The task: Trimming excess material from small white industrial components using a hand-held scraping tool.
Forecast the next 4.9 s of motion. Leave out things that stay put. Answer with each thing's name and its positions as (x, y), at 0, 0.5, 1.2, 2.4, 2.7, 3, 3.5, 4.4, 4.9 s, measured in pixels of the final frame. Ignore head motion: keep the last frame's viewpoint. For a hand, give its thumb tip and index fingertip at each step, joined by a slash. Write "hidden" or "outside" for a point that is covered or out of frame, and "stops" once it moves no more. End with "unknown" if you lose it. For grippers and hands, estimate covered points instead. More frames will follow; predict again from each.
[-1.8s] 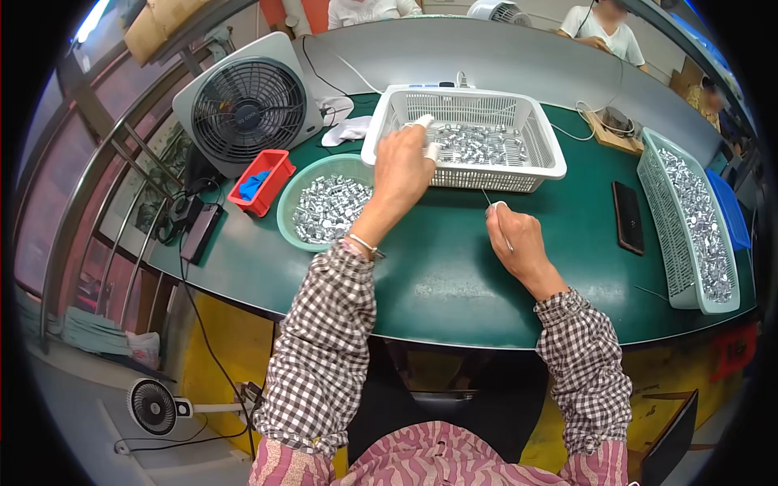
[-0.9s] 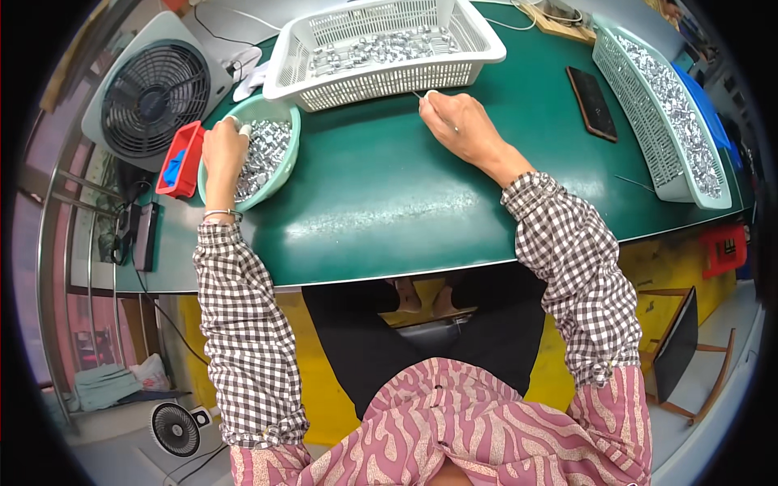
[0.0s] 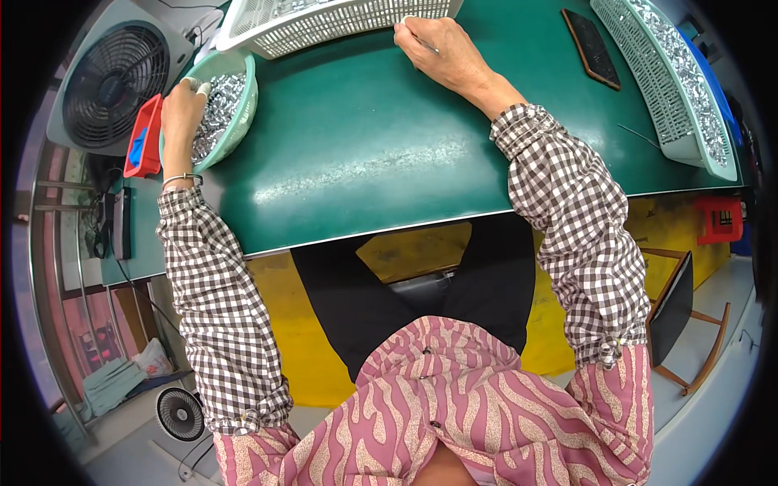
thin metal scraping tool: (417, 38) (418, 39) (420, 41) (416, 54) (405, 79) (404, 81) (399, 81) (389, 82) (365, 97)
small silvery-white component: hidden hidden hidden (361, 49) (359, 54) (355, 57) (357, 57) (356, 62) (339, 60)
left hand: (206, 86)/(195, 86) (208, 84)/(198, 86) (204, 84)/(198, 83) (354, 49)/(369, 41) (345, 53)/(365, 42) (345, 53)/(369, 50) (346, 53)/(371, 51) (344, 52)/(380, 65) (325, 50)/(357, 57)
right hand: (398, 29)/(419, 47) (400, 29)/(417, 43) (394, 33)/(417, 51) (404, 46)/(410, 59) (392, 73)/(410, 81) (389, 79)/(408, 88) unknown

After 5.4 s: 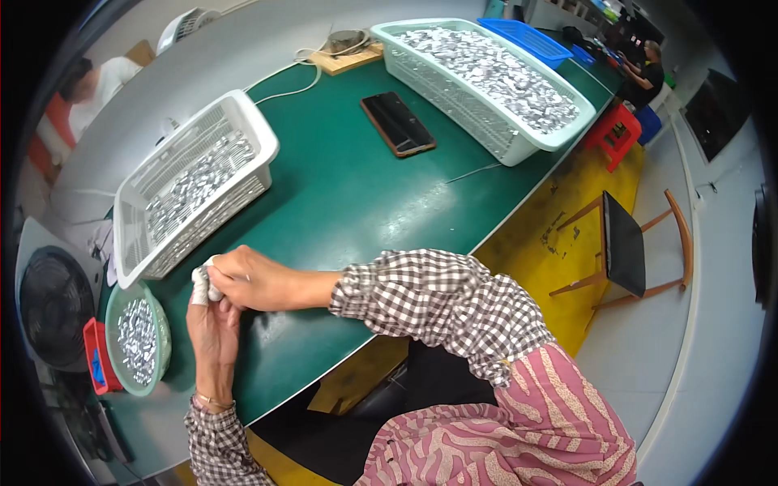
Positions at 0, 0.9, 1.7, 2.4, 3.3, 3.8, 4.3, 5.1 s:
thin metal scraping tool: (226, 271) (246, 290) (243, 281) (244, 279) (245, 275) (248, 273) (249, 254) (239, 257)
small silvery-white component: (210, 270) (220, 264) (222, 269) (222, 266) (205, 266) (212, 267) (178, 259) hidden
left hand: (197, 273)/(220, 263) (209, 266)/(230, 257) (210, 268)/(232, 259) (207, 268)/(229, 258) (193, 266)/(209, 254) (201, 268)/(216, 259) (191, 252)/(186, 248) unknown
right hand: (211, 288)/(216, 289) (245, 293)/(254, 288) (233, 287)/(247, 288) (234, 283)/(246, 283) (237, 276)/(248, 277) (238, 275)/(253, 275) (241, 255)/(254, 257) (232, 257)/(248, 258)

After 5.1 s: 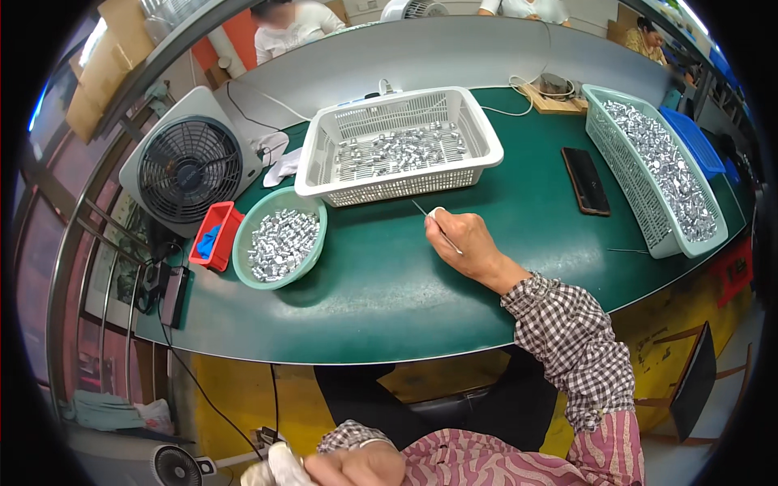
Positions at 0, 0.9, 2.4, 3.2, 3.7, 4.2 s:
thin metal scraping tool: (436, 226) (453, 226) (448, 223) (446, 234) (443, 239) hidden
left hand: outside/(230, 482) outside (259, 238)/(259, 226) (402, 206)/(410, 199) (408, 211)/(416, 201) (406, 212)/(421, 204)
right hand: (430, 223)/(443, 231) (446, 220)/(453, 231) (441, 218)/(451, 227) (438, 229)/(449, 237) (434, 231)/(449, 241) unknown

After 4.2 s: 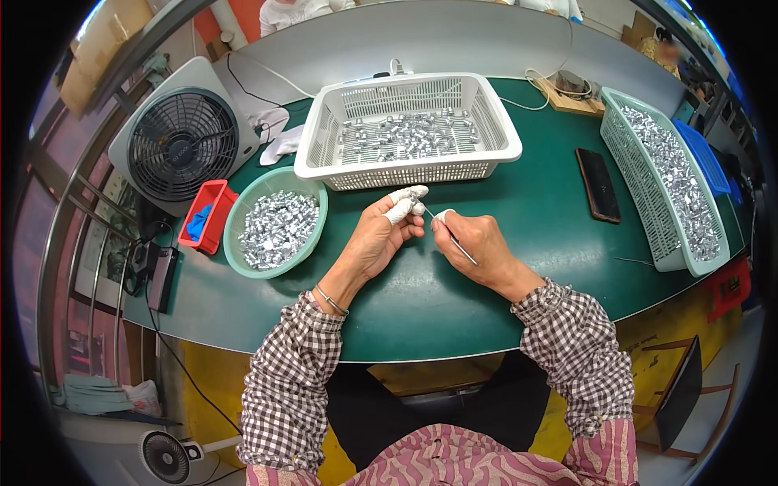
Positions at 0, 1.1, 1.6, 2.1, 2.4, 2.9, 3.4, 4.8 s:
thin metal scraping tool: hidden (439, 231) (434, 236) (432, 237) (432, 235) (445, 239) (438, 243) (452, 222)
small silvery-white component: (413, 198) (425, 211) (424, 212) (424, 212) (424, 211) (407, 201) (402, 206) hidden
left hand: (408, 202)/(423, 194) (414, 207)/(433, 220) (416, 207)/(439, 219) (414, 206)/(437, 217) (416, 204)/(438, 218) (397, 194)/(414, 193) (396, 199)/(410, 201) (391, 192)/(393, 194)

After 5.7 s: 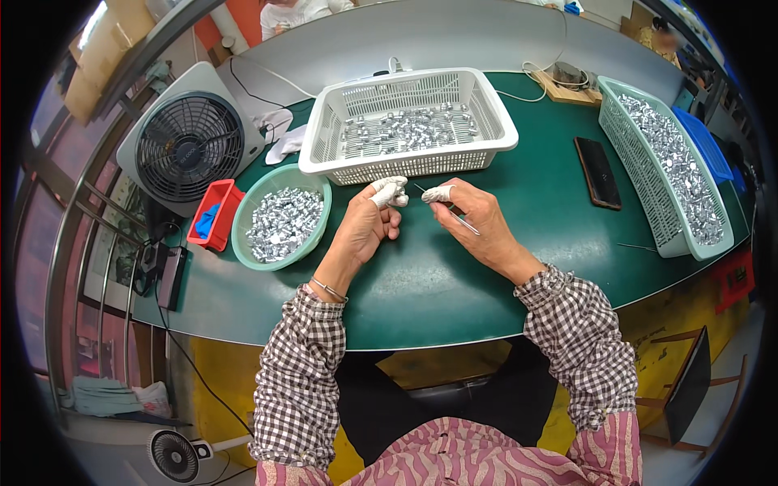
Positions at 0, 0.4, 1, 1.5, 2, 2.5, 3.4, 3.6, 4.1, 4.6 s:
thin metal scraping tool: (446, 209) (446, 212) (449, 202) (453, 197) (445, 211) (462, 184) (460, 183) (466, 180) (457, 189) (461, 192)
small silvery-white component: (400, 190) (399, 189) (407, 196) (418, 202) (416, 206) hidden hidden hidden hidden hidden
left hand: (393, 187)/(404, 186) (388, 186)/(403, 185) (397, 191)/(413, 193) (411, 197)/(420, 206) (416, 201)/(418, 210) (399, 191)/(400, 192) (401, 169)/(388, 167) (386, 142)/(378, 134) (286, 199)/(277, 196) (291, 202)/(280, 197)
right hand: (437, 207)/(431, 195) (432, 216)/(426, 203) (432, 210)/(427, 205) (433, 211)/(427, 201) (430, 217)/(426, 209) (442, 191)/(439, 198) stops

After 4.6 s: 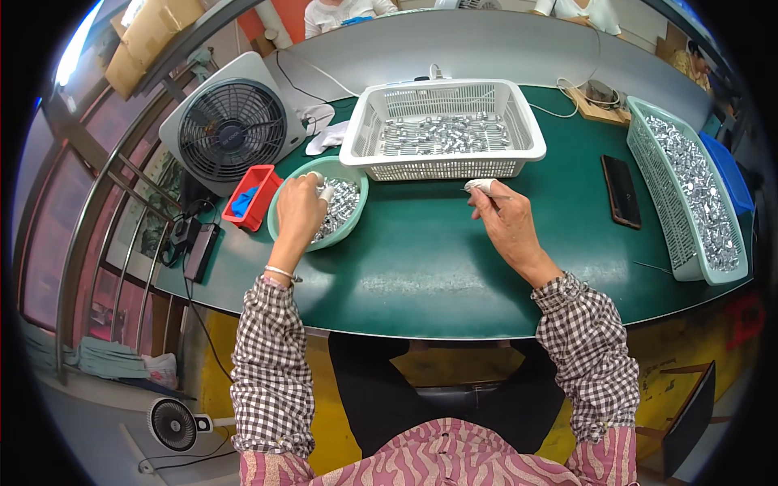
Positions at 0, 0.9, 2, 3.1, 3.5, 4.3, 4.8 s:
thin metal scraping tool: (490, 197) (484, 227) (464, 226) (453, 232) (447, 224) (458, 226) (461, 221)
left hand: (329, 192)/(319, 186) (439, 198)/(448, 192) (431, 191)/(452, 200) (430, 194)/(452, 204) (433, 197)/(454, 208) (442, 196)/(463, 211) (439, 193)/(463, 203)
right hand: (474, 196)/(472, 195) (471, 214)/(463, 206) (458, 228)/(466, 231) (445, 231)/(456, 235) (448, 239)/(459, 240) (455, 229)/(466, 236) (454, 223)/(465, 230)

